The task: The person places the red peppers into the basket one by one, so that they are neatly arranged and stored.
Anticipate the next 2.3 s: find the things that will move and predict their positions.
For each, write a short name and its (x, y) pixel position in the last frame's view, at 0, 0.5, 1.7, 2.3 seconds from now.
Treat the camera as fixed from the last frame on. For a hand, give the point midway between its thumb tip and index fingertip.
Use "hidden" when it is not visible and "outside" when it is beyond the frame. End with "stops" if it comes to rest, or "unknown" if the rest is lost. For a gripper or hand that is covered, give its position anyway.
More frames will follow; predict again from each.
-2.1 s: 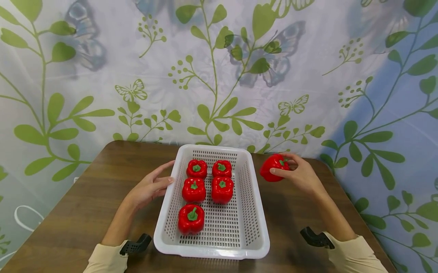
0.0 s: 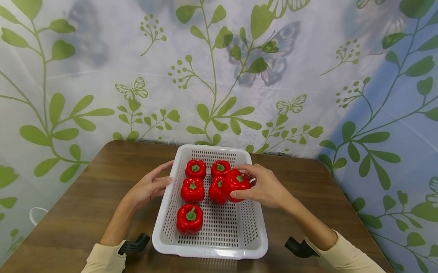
red bell pepper: (236, 185) (228, 200) (221, 213) (220, 212)
right hand: (236, 183) (228, 196) (218, 212) (218, 210)

